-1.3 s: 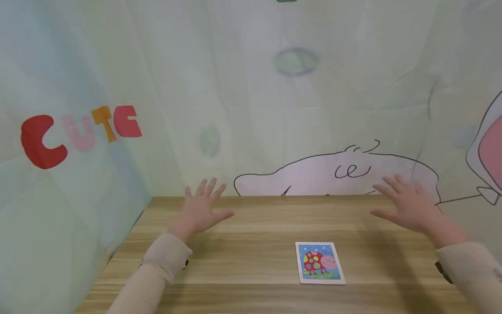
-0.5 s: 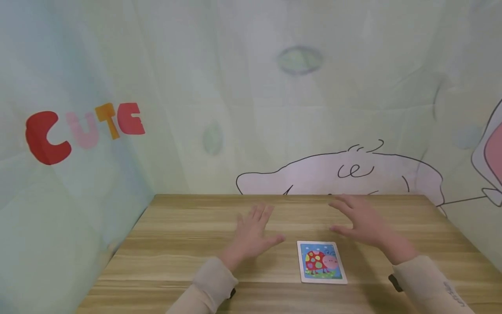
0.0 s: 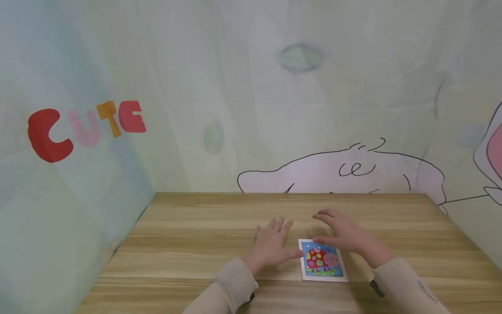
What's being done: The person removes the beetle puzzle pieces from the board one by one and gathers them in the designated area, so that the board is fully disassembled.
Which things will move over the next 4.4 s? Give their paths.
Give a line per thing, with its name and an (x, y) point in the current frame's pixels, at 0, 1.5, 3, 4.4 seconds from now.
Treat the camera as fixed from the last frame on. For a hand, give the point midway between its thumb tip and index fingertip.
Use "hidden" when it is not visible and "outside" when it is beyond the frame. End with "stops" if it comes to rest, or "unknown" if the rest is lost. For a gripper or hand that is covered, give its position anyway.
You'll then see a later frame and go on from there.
blue corner puzzle piece with red and yellow tab: (307, 248) (307, 248) (308, 246) (349, 222)
left hand: (288, 233) (295, 250) unknown
right hand: (303, 227) (298, 248) (298, 241) (341, 217)

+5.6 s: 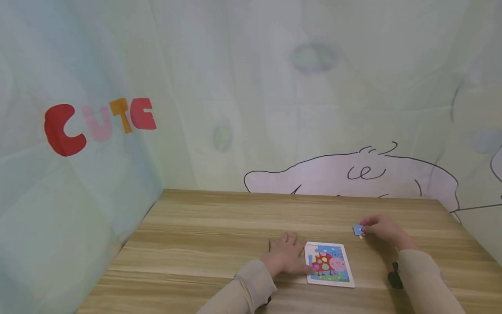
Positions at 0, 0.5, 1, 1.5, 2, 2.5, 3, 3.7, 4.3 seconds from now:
right hand: (350, 226) (351, 227) (344, 221) (326, 225) (312, 239) (307, 247) stops

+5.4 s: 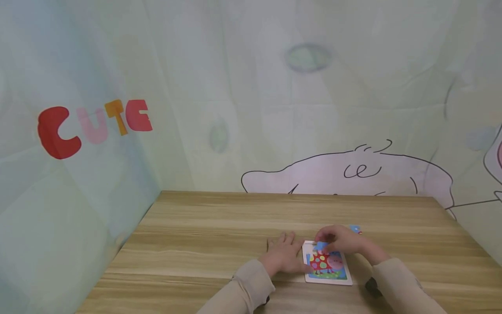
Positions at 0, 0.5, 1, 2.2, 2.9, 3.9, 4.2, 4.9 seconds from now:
blue edge puzzle piece with red patch: (321, 247) (321, 247) (321, 246) (357, 227) (379, 226) (377, 228) stops
right hand: (308, 246) (312, 245) (313, 243) (347, 223) (370, 222) (369, 224) (369, 224) (368, 220)

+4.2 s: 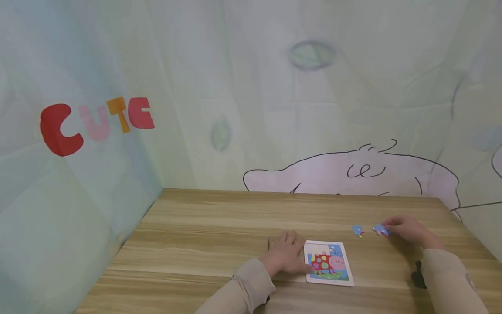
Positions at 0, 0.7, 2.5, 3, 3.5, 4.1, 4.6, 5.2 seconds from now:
right hand: (372, 225) (371, 220) (325, 243) (323, 250) (325, 251) (325, 251) (324, 248) (325, 244)

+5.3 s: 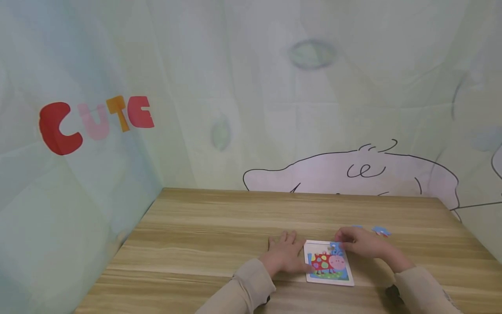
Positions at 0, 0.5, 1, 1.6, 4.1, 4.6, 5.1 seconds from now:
blue corner puzzle piece with antennae: (336, 248) (337, 247) (338, 247) (344, 243) hidden (404, 232) (402, 233)
right hand: (325, 243) (326, 243) (328, 243) (335, 239) unknown

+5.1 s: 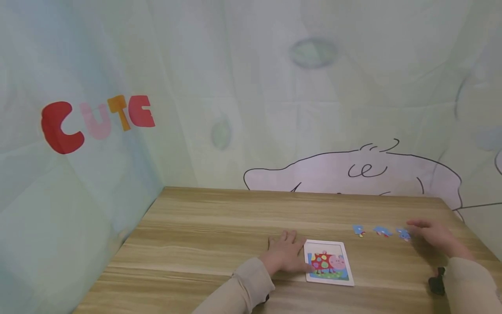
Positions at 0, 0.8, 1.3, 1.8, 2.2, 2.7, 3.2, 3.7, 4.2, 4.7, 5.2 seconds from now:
right hand: (396, 222) (365, 210) (337, 223) (319, 232) (308, 243) (303, 254) (304, 256) (304, 258) (303, 257) stops

